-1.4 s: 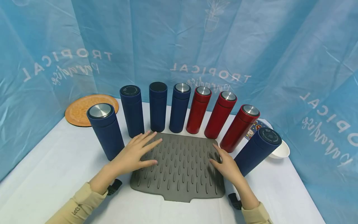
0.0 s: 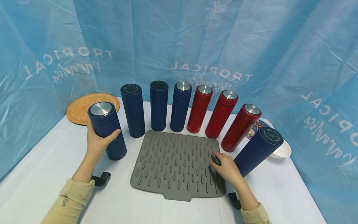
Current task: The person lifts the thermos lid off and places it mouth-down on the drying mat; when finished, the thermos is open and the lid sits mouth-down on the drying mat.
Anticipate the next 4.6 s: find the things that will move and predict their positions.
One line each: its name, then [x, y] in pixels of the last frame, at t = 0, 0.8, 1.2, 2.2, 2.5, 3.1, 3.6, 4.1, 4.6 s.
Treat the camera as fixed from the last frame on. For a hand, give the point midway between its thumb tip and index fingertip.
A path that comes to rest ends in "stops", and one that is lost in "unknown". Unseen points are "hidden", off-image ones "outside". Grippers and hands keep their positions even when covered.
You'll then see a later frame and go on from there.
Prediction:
navy blue thermos body: [110, 136] [122, 129] [144, 130] [151, 138] [154, 139] [150, 141] stops
blue thermos lid with silver top: [102, 111] [124, 111] [159, 124] [186, 140] [190, 144] [187, 143] stops
left hand: [106, 121] [123, 119] [148, 128] [171, 138] [174, 142] [171, 141] stops

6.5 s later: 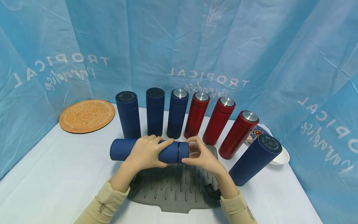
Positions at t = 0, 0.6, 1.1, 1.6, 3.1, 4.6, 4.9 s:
right hand: [180, 149] [180, 145] [182, 144] [181, 150] [180, 148] [186, 140] [184, 146]

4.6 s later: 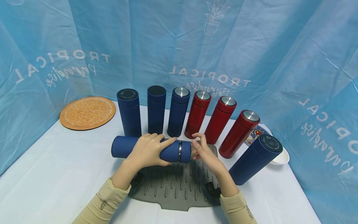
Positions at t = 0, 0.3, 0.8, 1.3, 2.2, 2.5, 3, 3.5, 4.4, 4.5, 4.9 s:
navy blue thermos body: [146, 149] [147, 149] [146, 148] [146, 149] [142, 145] [137, 144] [128, 140] [115, 141] stops
blue thermos lid with silver top: [186, 152] [187, 153] [186, 152] [187, 151] [195, 145] [195, 145] [195, 144] [194, 144] stops
left hand: [170, 151] [171, 152] [170, 151] [169, 150] [162, 141] [153, 140] [133, 132] [112, 128] [108, 127] stops
right hand: [187, 139] [184, 145] [182, 147] [183, 150] [192, 145] [192, 145] [192, 143] [191, 144] stops

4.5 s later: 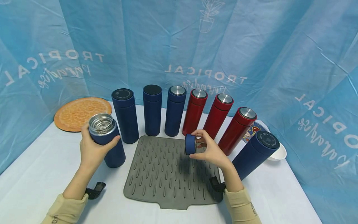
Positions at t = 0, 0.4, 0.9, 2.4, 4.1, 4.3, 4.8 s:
blue thermos lid with silver top: [190, 144] [189, 145] [184, 145] [150, 139] [145, 144] stops
right hand: [187, 144] [186, 144] [181, 142] [144, 138] [140, 142] [142, 138] [160, 129]

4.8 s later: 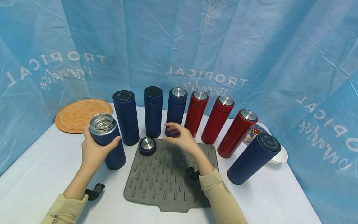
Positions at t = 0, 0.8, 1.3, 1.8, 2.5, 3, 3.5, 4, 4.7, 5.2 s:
left hand: [104, 130] [104, 130] [104, 130] [104, 130] [103, 130] [96, 124] [145, 135] [149, 123] [136, 115] [127, 112]
right hand: [161, 131] [186, 132] [194, 137] [195, 141] [196, 146] stops

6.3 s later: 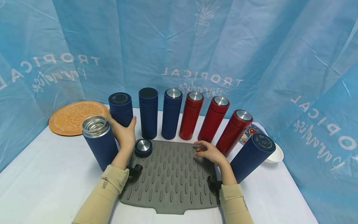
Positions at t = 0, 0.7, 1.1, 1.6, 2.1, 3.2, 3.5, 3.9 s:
navy blue thermos body: [124, 123] [128, 123] [134, 124] [145, 129] [144, 138] [152, 141] stops
blue thermos lid with black top: [120, 101] [126, 101] [136, 105] [156, 115] [177, 132] [189, 145] stops
left hand: [119, 112] [125, 111] [133, 113] [147, 123] [158, 135] [170, 144] stops

